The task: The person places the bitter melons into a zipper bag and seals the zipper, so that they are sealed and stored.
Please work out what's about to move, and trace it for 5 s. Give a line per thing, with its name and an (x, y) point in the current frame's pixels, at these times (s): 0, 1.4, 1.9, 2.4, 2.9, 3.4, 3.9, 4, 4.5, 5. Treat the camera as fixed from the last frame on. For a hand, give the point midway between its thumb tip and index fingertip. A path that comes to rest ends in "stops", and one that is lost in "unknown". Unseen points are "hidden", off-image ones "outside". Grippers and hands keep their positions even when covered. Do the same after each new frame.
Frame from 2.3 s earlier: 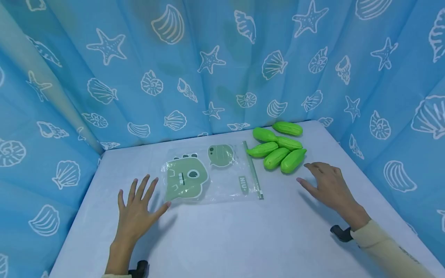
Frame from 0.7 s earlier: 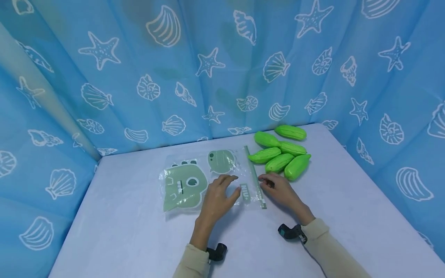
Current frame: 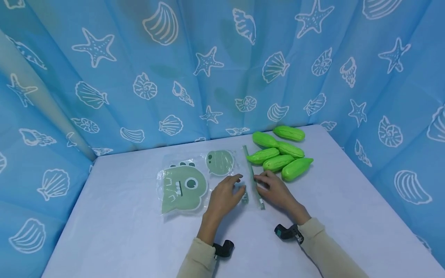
clear dinosaur-print zipper bag: (209, 179) (209, 178) (209, 177) (205, 176) (204, 178) (202, 175) (198, 175) stops
green bitter melon: (296, 169) (296, 169) (296, 169) (296, 169) (296, 169) (296, 169) (296, 169) (296, 169) (299, 169) (304, 161)
left hand: (246, 179) (244, 174) (246, 171) (242, 166) (239, 168) (238, 165) (235, 164) stops
right hand: (257, 180) (254, 181) (254, 181) (253, 182) (252, 183) (252, 184) (272, 173) (279, 174) (294, 170) (301, 160)

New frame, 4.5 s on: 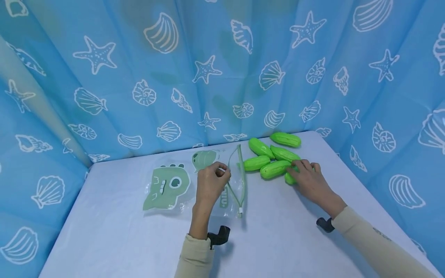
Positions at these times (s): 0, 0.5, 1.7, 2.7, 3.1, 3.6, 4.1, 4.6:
green bitter melon: (296, 174) (301, 166) (266, 161) (242, 164) (231, 168) (232, 180) (233, 185) (233, 185)
right hand: (291, 175) (298, 165) (283, 156) (255, 159) (239, 165) (236, 171) (255, 169) (265, 170)

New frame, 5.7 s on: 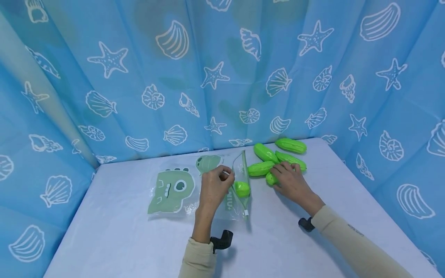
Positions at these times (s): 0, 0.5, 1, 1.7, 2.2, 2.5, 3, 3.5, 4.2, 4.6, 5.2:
green bitter melon: (277, 176) (278, 172) (275, 166) (268, 165) (262, 165) (259, 164) (251, 166) (246, 168) (240, 171) stops
right hand: (274, 176) (275, 170) (281, 162) (282, 159) (277, 161) (275, 159) (267, 161) (260, 163) (247, 170) (257, 168) (256, 172)

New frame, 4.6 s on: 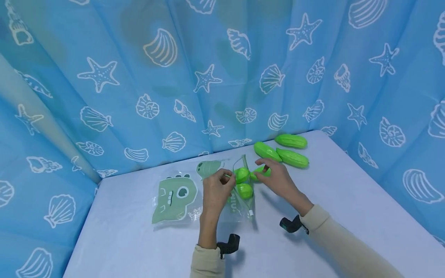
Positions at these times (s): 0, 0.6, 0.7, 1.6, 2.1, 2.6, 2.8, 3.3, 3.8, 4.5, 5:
green bitter melon: (262, 173) (260, 174) (261, 175) (265, 167) (268, 166) (262, 166) (259, 169) (253, 173) (247, 177) (240, 181) (237, 184)
right hand: (257, 167) (257, 171) (257, 172) (265, 166) (270, 163) (270, 161) (268, 163) (263, 166) (256, 172) (244, 181) (242, 183)

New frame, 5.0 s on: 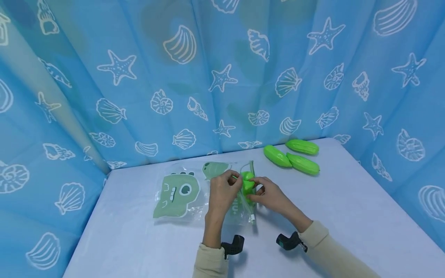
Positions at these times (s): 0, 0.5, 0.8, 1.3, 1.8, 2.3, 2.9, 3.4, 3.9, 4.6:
green bitter melon: (303, 164) (303, 164) (303, 164) (304, 161) (306, 159) (307, 158) (310, 158) (308, 162) (307, 167) (294, 170)
right hand: (251, 185) (276, 170) (289, 166) (304, 162) (312, 162) (316, 162) (318, 162) (317, 164) (316, 168) (303, 171)

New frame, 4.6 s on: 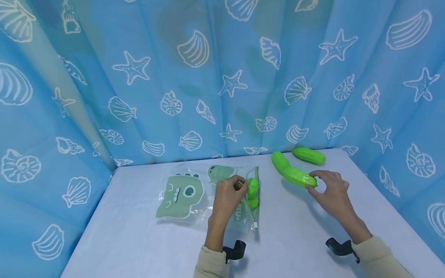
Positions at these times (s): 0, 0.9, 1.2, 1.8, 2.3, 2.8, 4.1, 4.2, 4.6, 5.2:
green bitter melon: (300, 178) (268, 184) (259, 185) (254, 188) stops
green bitter melon: (281, 162) (281, 162) (281, 162) (281, 162) (281, 162) (282, 162) (287, 161) (287, 163) (284, 169) (270, 178)
right hand: (309, 179) (281, 183) (270, 183) (257, 185) (262, 175) (284, 164) (295, 165) (296, 165) (294, 172) (281, 178)

